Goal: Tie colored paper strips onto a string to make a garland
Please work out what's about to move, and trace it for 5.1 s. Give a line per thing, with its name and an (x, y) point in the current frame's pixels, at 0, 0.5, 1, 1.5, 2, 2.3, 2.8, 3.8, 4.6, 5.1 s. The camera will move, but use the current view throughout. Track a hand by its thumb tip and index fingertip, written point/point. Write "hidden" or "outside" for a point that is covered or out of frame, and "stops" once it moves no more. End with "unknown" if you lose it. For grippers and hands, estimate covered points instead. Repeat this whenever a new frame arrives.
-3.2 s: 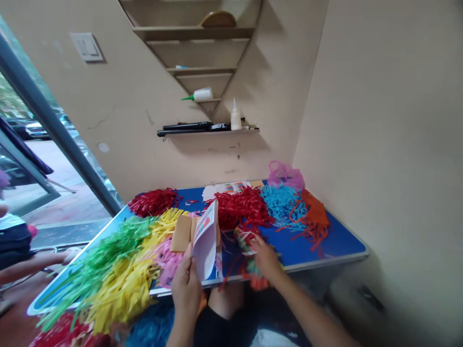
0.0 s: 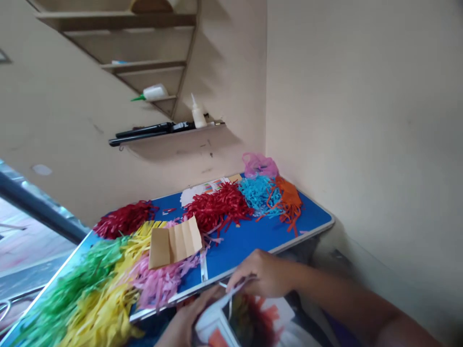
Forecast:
clear packet with printed bunting card: (242, 320) (226, 296) (222, 296) (229, 286) (229, 274) (229, 274) (226, 277) (228, 280) stops
bundled multicolored paper garland: (245, 314) (227, 279) (226, 278) hidden hidden hidden hidden hidden hidden hidden
right hand: (239, 293)/(229, 293) (233, 297)/(249, 280) (236, 288)/(232, 263) (236, 264)/(234, 261) (244, 260)/(245, 245) (242, 259)/(240, 248) (239, 247)/(236, 248) (236, 246)/(233, 243) (227, 251)/(232, 245) (237, 242)/(232, 245)

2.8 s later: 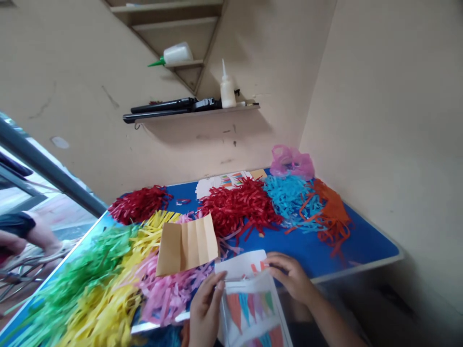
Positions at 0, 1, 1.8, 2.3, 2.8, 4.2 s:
left hand: (223, 284)/(224, 275) (223, 278)/(219, 267) (232, 267)/(229, 257) (228, 270)/(227, 263) (231, 270)/(230, 262) unknown
right hand: (269, 268)/(263, 266) (263, 264)/(258, 256) (250, 265)/(257, 259) (262, 256)/(257, 258) (254, 263)/(259, 261) (265, 263)/(265, 260)

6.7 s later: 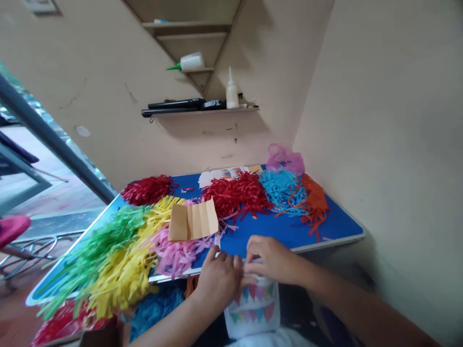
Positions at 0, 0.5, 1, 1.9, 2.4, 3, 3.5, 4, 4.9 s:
clear packet with printed bunting card: (252, 301) (280, 286) (301, 282) (300, 280) (303, 271) (300, 270) (297, 270) (301, 274) (295, 276)
left hand: (254, 270)/(237, 263) (240, 262)/(243, 247) (251, 270)/(261, 254) (257, 267)/(267, 259) (266, 268)/(271, 262) (262, 271)/(269, 264) (257, 276)/(264, 267) (259, 278)/(265, 275) (260, 286)/(264, 280)
right hand: (246, 265)/(246, 265) (259, 266)/(262, 242) (259, 271)/(259, 248) (260, 276)/(257, 249) (260, 278)/(256, 251) (260, 280)/(254, 254) (264, 277)/(256, 256) unknown

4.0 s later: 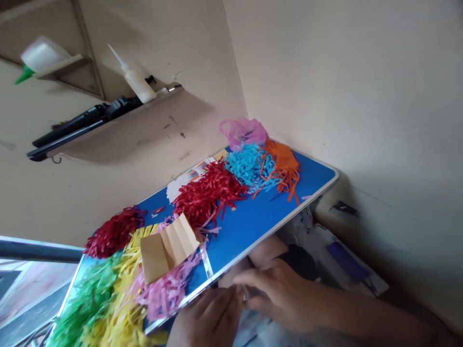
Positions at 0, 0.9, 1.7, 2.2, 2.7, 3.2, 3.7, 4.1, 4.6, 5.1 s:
clear packet with printed bunting card: (252, 323) (250, 322) (249, 314) (245, 305) (243, 306) (209, 304) (159, 323) stops
folded brown cardboard sheet: (168, 249) (168, 249) (168, 249) (168, 249) (168, 249) (168, 249) (173, 248) (158, 279) (211, 344) outside
left hand: (233, 308)/(242, 296) (237, 317)/(242, 304) (232, 319)/(243, 306) unknown

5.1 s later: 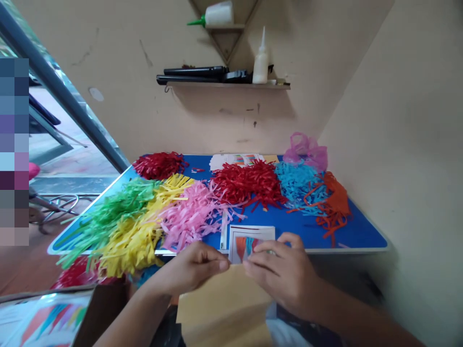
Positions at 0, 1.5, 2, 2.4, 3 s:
clear packet with printed bunting card: (252, 247) (254, 269) (289, 286) (299, 270) (302, 269)
folded brown cardboard sheet: (224, 308) (210, 181) stops
left hand: (233, 264)/(212, 282) (229, 196)/(223, 188) (261, 280)/(279, 266) (272, 262)/(290, 251) (273, 267)/(293, 257)
right hand: (253, 268)/(245, 269) (265, 236)/(280, 207) (293, 276)/(327, 237) (347, 277)/(351, 245) (308, 271)/(304, 272)

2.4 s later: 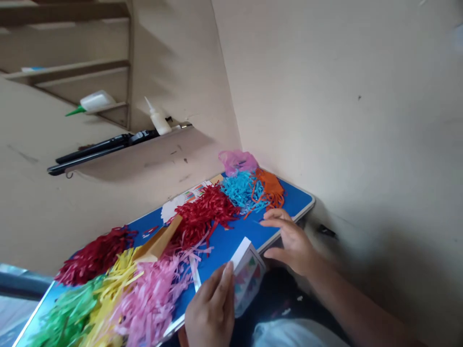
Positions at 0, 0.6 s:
right hand: (261, 259)/(258, 232) (243, 273)/(248, 274)

